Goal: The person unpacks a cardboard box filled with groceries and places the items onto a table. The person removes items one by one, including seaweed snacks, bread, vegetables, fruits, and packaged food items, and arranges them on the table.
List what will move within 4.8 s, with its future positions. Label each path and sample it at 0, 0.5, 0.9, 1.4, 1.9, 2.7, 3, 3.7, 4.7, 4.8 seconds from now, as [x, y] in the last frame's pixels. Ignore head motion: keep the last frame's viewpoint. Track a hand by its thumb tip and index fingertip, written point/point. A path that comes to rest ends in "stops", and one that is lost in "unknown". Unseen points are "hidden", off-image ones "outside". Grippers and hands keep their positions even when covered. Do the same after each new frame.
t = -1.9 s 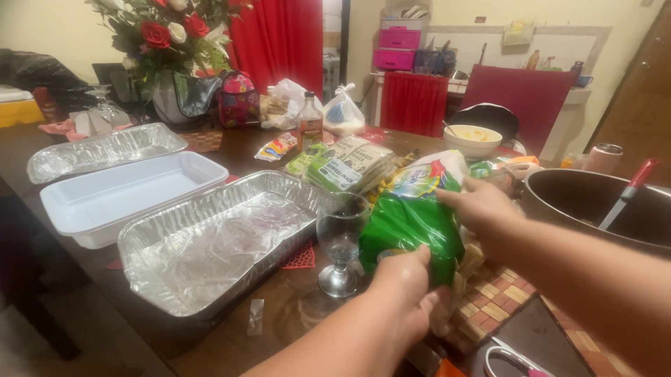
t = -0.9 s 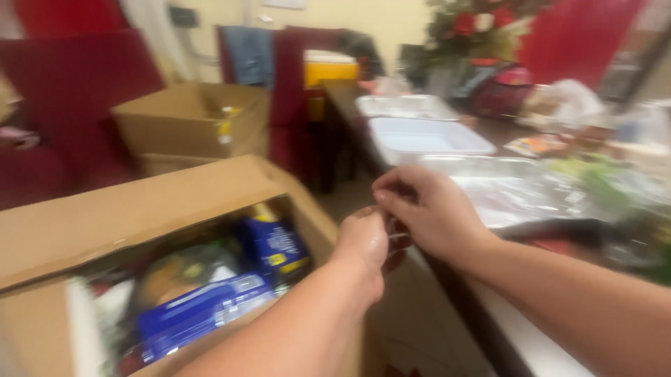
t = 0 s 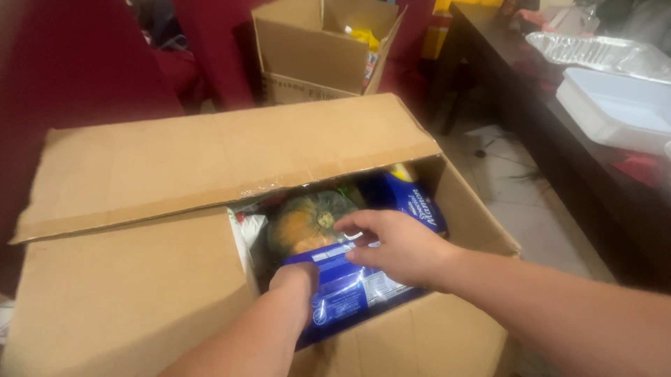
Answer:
blue Fudgee Barr cake pack: [341, 288] [354, 291] [372, 280] [420, 231] outside outside outside outside outside outside
left hand: [316, 266]/[311, 274] [334, 258]/[337, 265] [364, 260]/[359, 263] [446, 213]/[412, 213] outside outside outside outside outside outside
right hand: [349, 257]/[338, 227] [354, 260]/[340, 228] [376, 272]/[375, 225] [406, 268]/[438, 192] outside/[641, 183] unknown

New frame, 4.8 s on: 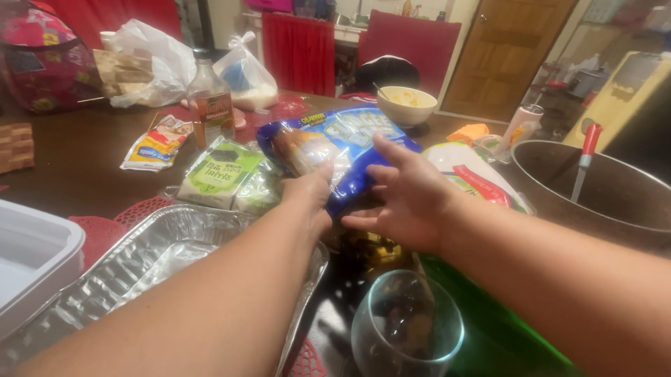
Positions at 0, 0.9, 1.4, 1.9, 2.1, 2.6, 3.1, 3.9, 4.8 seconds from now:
blue Fudgee Barr cake pack: [335, 152] [333, 138] stops
left hand: [326, 160]/[309, 176] [238, 224]/[234, 187] unknown
right hand: [377, 136]/[358, 174] [198, 185]/[197, 213] unknown

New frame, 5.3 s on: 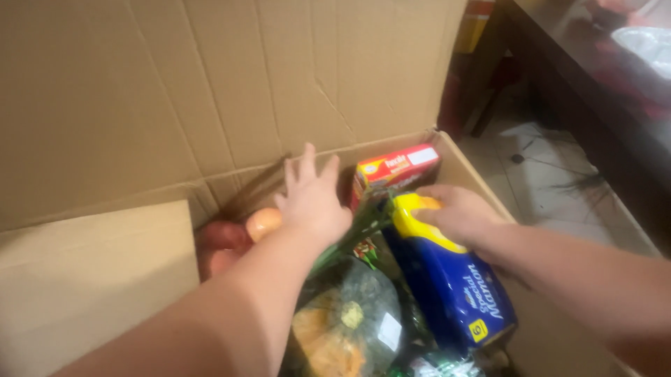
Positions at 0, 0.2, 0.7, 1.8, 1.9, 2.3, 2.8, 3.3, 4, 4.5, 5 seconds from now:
wrapped bunch of spring onions: [341, 243] [355, 226] [343, 244] outside outside outside outside outside outside stops
blue and yellow Special Mamon pack: [451, 272] [446, 271] [453, 244] stops
left hand: [345, 211]/[334, 156] [354, 248]/[343, 207] [349, 247]/[352, 238] outside outside outside outside outside outside [645, 203]/[621, 192] [444, 277]/[436, 288]
right hand: [416, 214]/[420, 195] [414, 234]/[418, 211] [427, 285]/[425, 264] outside outside outside outside outside outside outside [547, 265]/[516, 232]

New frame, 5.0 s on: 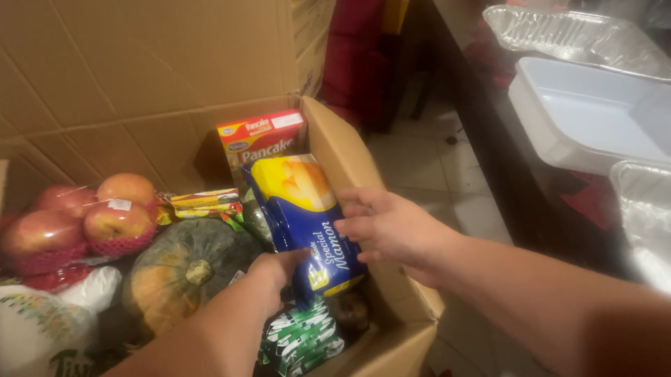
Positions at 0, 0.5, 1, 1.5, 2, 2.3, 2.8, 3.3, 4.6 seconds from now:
blue and yellow Special Mamon pack: [304, 222] [301, 228] [309, 231] [309, 219] [428, 137] outside hidden outside outside
left hand: [308, 249]/[308, 261] [317, 240]/[319, 247] [328, 235]/[300, 247] [318, 211]/[288, 228] [366, 135]/[397, 139] [570, 52]/[615, 81] outside outside outside
right hand: [336, 223]/[340, 198] [319, 217]/[324, 193] [339, 202]/[347, 187] [370, 192]/[377, 176] [469, 187]/[468, 161] outside/[645, 137] outside outside outside

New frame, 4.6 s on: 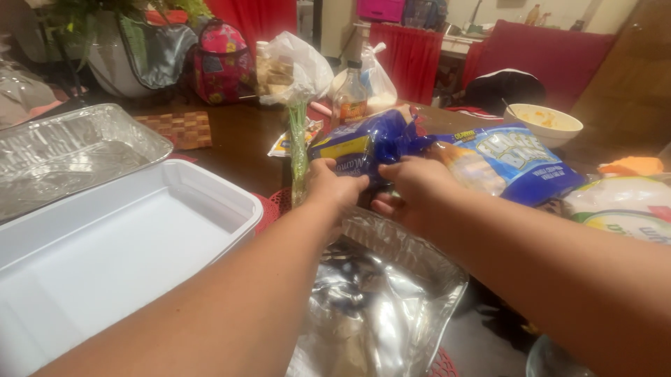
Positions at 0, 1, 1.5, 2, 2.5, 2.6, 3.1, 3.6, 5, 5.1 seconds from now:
blue and yellow Special Mamon pack: [362, 149] [274, 228] stops
left hand: [367, 178]/[333, 162] outside unknown

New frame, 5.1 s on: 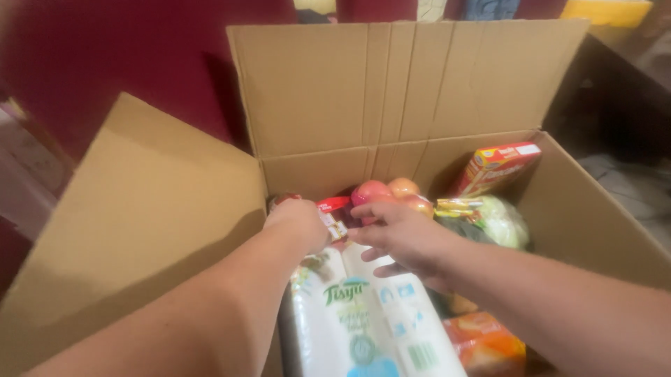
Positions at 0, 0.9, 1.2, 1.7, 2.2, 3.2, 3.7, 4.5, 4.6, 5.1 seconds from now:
small plastic bag of red tomatoes: [287, 203] [271, 215] [345, 194] [589, 219] outside outside outside outside hidden hidden
left hand: [324, 239]/[310, 230] [298, 231]/[294, 212] [362, 211]/[349, 191] [593, 197]/[589, 197] outside outside outside [543, 267]/[525, 265] [535, 278]/[508, 268] [515, 295]/[455, 268]
right hand: [348, 230]/[356, 216] [356, 209]/[352, 200] [395, 208]/[391, 196] [611, 180]/[582, 193] outside outside outside [595, 280]/[578, 243] [582, 276]/[567, 240] [564, 281]/[552, 249]

